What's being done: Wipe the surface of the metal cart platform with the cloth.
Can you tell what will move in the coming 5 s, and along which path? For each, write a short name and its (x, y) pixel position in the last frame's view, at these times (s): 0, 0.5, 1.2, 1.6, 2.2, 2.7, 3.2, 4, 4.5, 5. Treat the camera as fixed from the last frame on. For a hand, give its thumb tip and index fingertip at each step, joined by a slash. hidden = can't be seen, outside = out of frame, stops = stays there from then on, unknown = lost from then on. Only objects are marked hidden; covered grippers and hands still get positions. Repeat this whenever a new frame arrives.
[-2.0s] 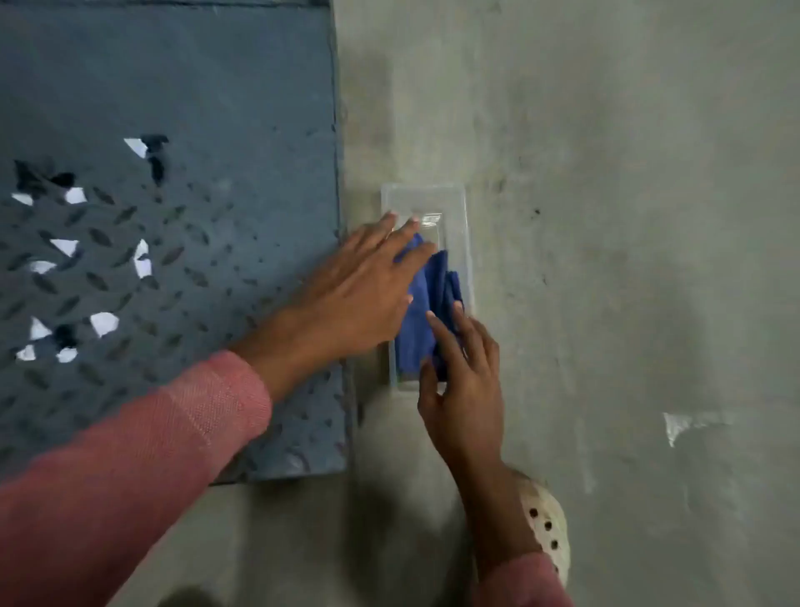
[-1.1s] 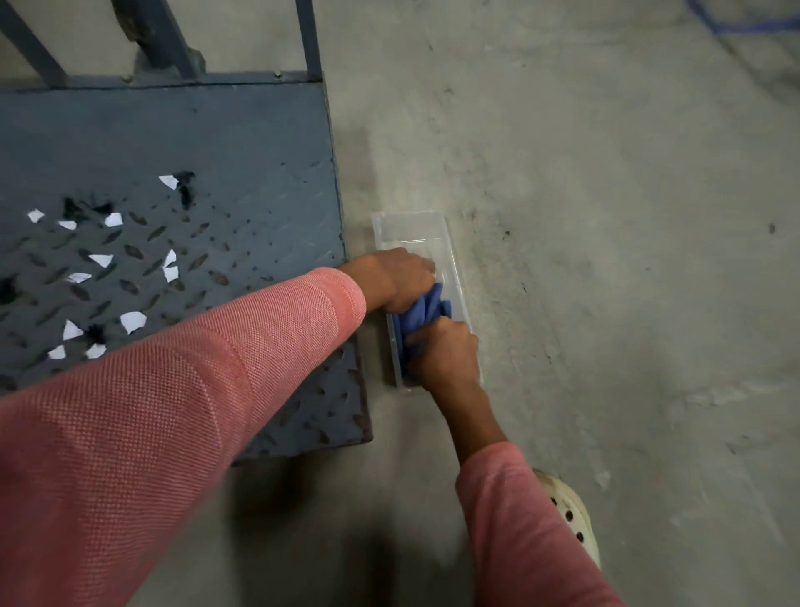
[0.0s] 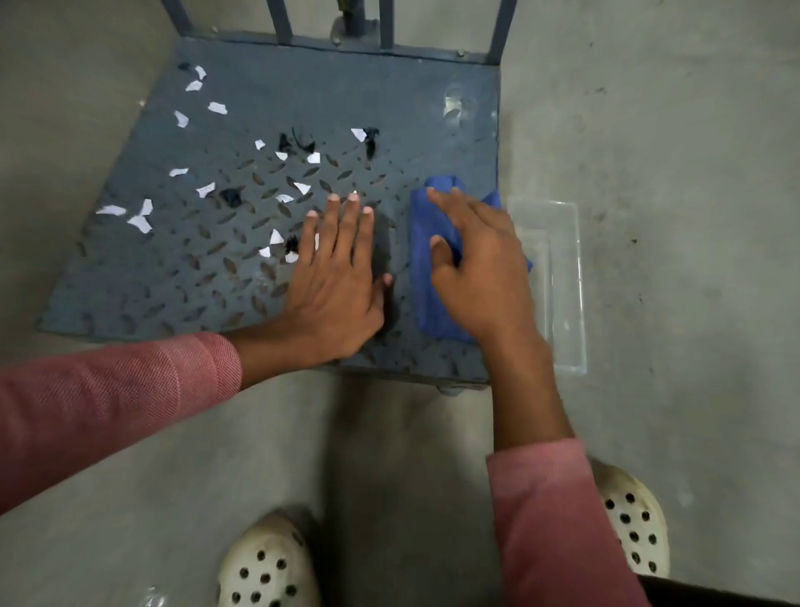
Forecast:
blue cloth: (452, 257) (458, 252) (453, 220) (458, 293) (457, 232) (459, 200) (448, 214) (461, 132) (461, 253) (466, 193)
left hand: (382, 275)/(361, 212) (384, 282)/(361, 232) (384, 283)/(354, 240) (379, 278)/(354, 241) (383, 276)/(353, 235) (374, 272)/(352, 233) (373, 272)/(352, 233) (365, 275)/(352, 231) stops
right hand: (442, 243)/(440, 193) (428, 255)/(456, 215) (426, 239)/(421, 188) (437, 325)/(428, 259) (436, 257)/(448, 204) (430, 216)/(427, 166) (420, 228)/(431, 180) (430, 134)/(440, 100) (442, 273)/(420, 219) (431, 209)/(431, 163)

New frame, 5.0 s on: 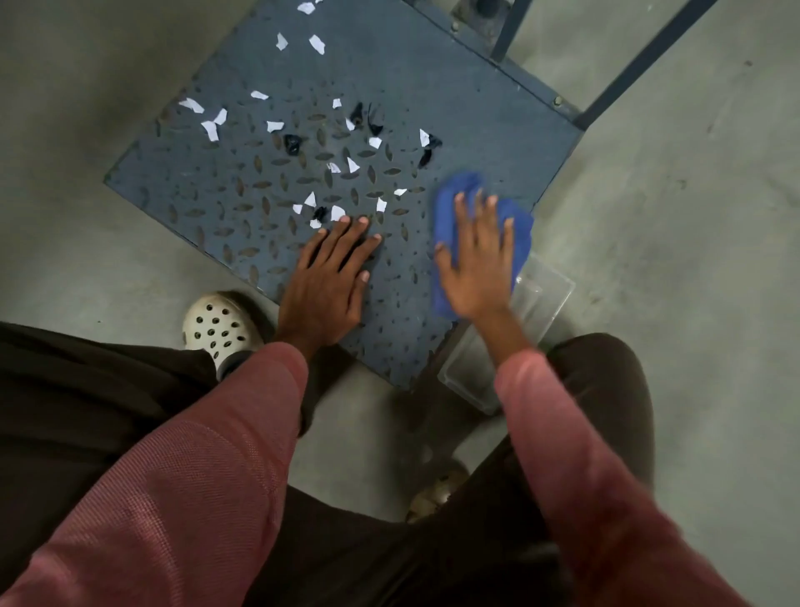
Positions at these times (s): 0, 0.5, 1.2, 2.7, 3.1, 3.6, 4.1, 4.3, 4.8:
blue cloth: (479, 242) (519, 194) (488, 213) (475, 258) (481, 270) (487, 261) (496, 236) (526, 188) (527, 158)
left hand: (363, 269)/(370, 229) (363, 268)/(370, 229) (364, 269)/(371, 229) (382, 237)/(396, 198) (372, 234)/(397, 199) (372, 235)/(394, 199) (377, 223)/(395, 186) (381, 215)/(394, 178) (381, 213)/(392, 175)
right hand: (444, 241)/(467, 200) (493, 196)/(522, 163) (457, 205)/(489, 171) (453, 276)/(463, 231) (466, 278)/(478, 240) (477, 270)/(481, 233) (466, 234)/(482, 198) (501, 170)/(521, 139) (483, 153)/(502, 116)

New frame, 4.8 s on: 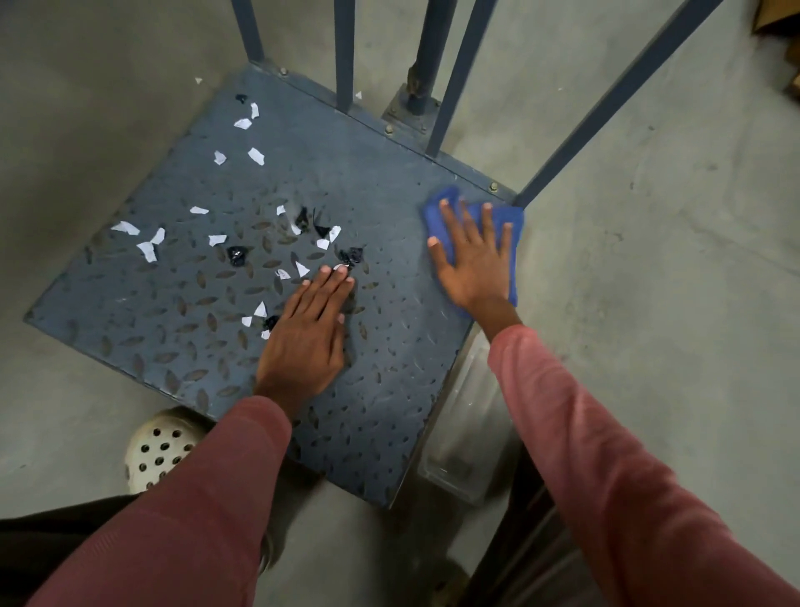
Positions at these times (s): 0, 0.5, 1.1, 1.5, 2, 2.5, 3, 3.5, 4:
blue cloth: (474, 243) (485, 251) (460, 238) (450, 238) (430, 252) (444, 244) (464, 244) (430, 318) (409, 354)
left hand: (336, 315)/(344, 275) (337, 315)/(345, 275) (337, 315)/(345, 276) (338, 314)/(346, 275) (337, 315)/(345, 275) (339, 314)/(347, 274) (338, 313)/(347, 279) (329, 332)/(345, 282) (324, 327)/(335, 284)
right hand: (431, 243)/(445, 206) (448, 239)/(459, 207) (416, 228)/(427, 193) (401, 228)/(410, 192) (384, 246)/(392, 208) (398, 227)/(407, 195) (426, 208)/(444, 191) (387, 286)/(419, 259) (375, 313)/(408, 288)

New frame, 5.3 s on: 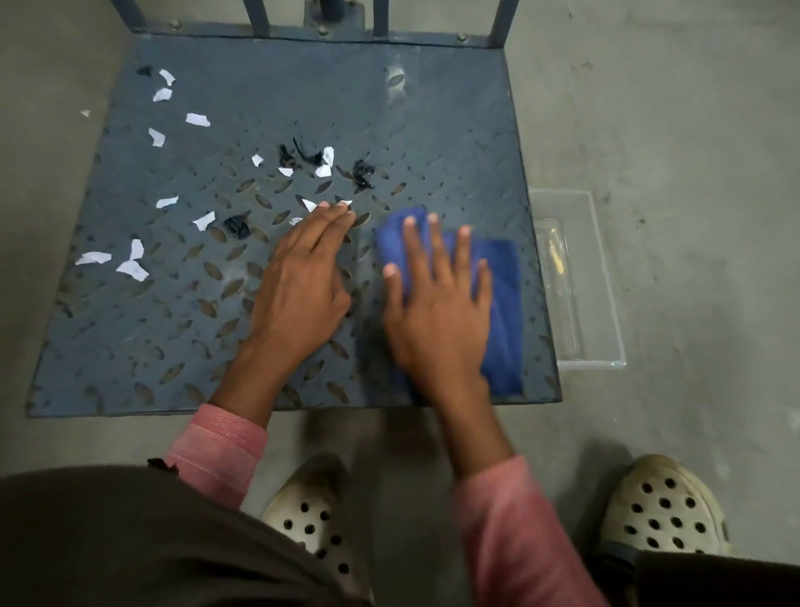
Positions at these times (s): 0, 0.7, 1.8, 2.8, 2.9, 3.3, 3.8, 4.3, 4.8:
blue cloth: (452, 307) (474, 312) (475, 313) (419, 348) (426, 333) (408, 356) (366, 330) (412, 227) (446, 189)
left hand: (326, 264)/(342, 212) (329, 240)/(336, 196) (230, 256)/(209, 199) (280, 285)/(248, 232) (280, 285)/(248, 232) (280, 284)/(247, 233) (258, 283)/(248, 235) (259, 277)/(250, 231) (264, 239)/(250, 196)
right hand: (398, 268)/(424, 221) (410, 279)/(440, 229) (408, 279)/(438, 228) (351, 327)/(381, 272) (360, 307)/(388, 254) (340, 340)/(367, 282) (293, 316)/(316, 256) (358, 194)/(388, 152) (394, 153)/(421, 113)

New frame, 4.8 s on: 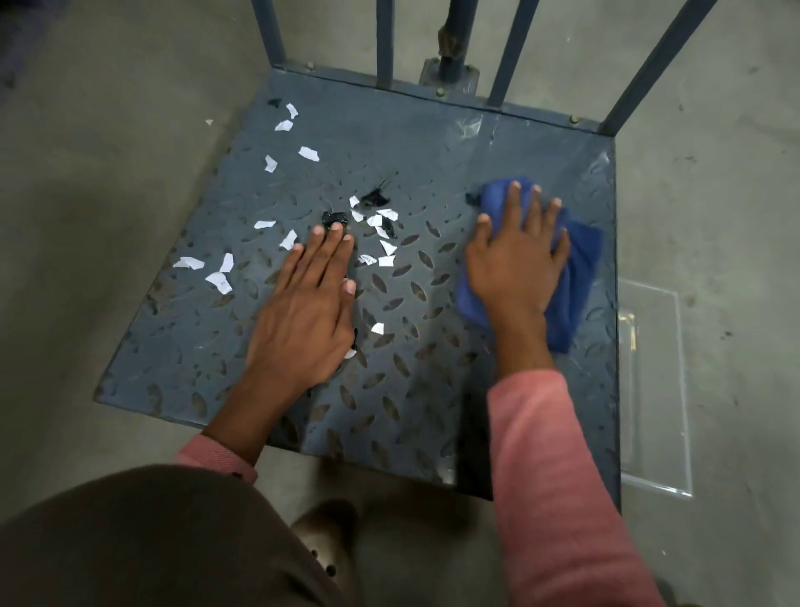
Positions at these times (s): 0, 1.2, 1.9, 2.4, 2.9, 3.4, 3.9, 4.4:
blue cloth: (530, 264) (442, 214) (447, 251) (486, 258) (515, 262) (545, 193) (458, 179) (370, 158)
left hand: (345, 280)/(341, 234) (343, 278)/(340, 233) (348, 282)/(352, 233) (346, 279)/(344, 227) (331, 282)/(329, 238) stops
right hand: (486, 220)/(521, 187) (388, 200)/(377, 163) (394, 237)/(382, 196) (442, 228)/(454, 186) (477, 223)/(501, 185) (502, 154)/(532, 126) (401, 164)/(405, 124) (317, 151)/(306, 119)

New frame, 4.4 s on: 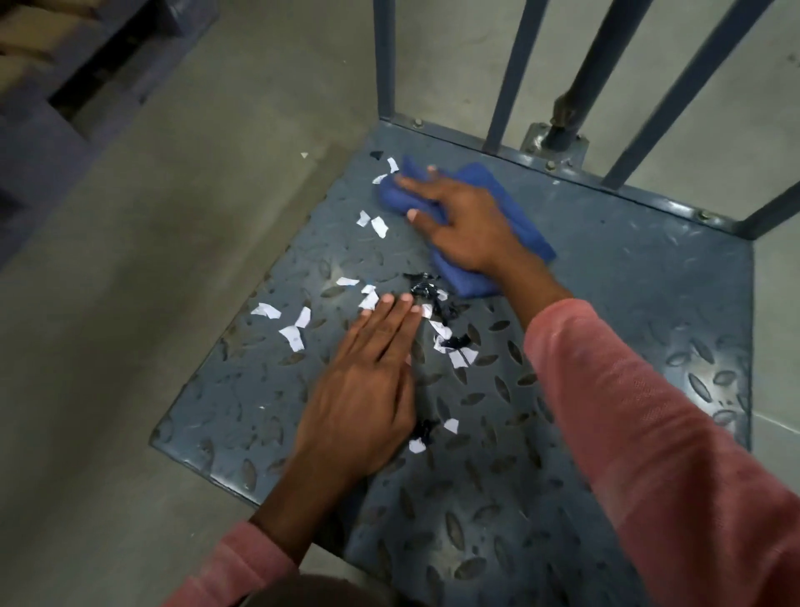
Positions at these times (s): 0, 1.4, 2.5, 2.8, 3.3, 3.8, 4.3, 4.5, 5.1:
blue cloth: (465, 225) (378, 212) (604, 330) (566, 335) (526, 382) (431, 360) (535, 470) (445, 379) (463, 453)
left hand: (404, 356)/(412, 304) (403, 360)/(411, 302) (404, 360)/(403, 311) (391, 374)/(391, 323) (361, 409)/(356, 347) (354, 407)/(353, 348) (337, 409)/(328, 357) (325, 410)/(327, 357) (324, 412)/(326, 369)
right hand: (412, 213)/(406, 177) (353, 212)/(344, 185) (557, 313)/(587, 277) (556, 331)/(581, 271) (490, 390)/(540, 330) (399, 359)/(442, 306) (473, 442)/(527, 408) (401, 366)/(446, 320) (431, 465)/(468, 385)

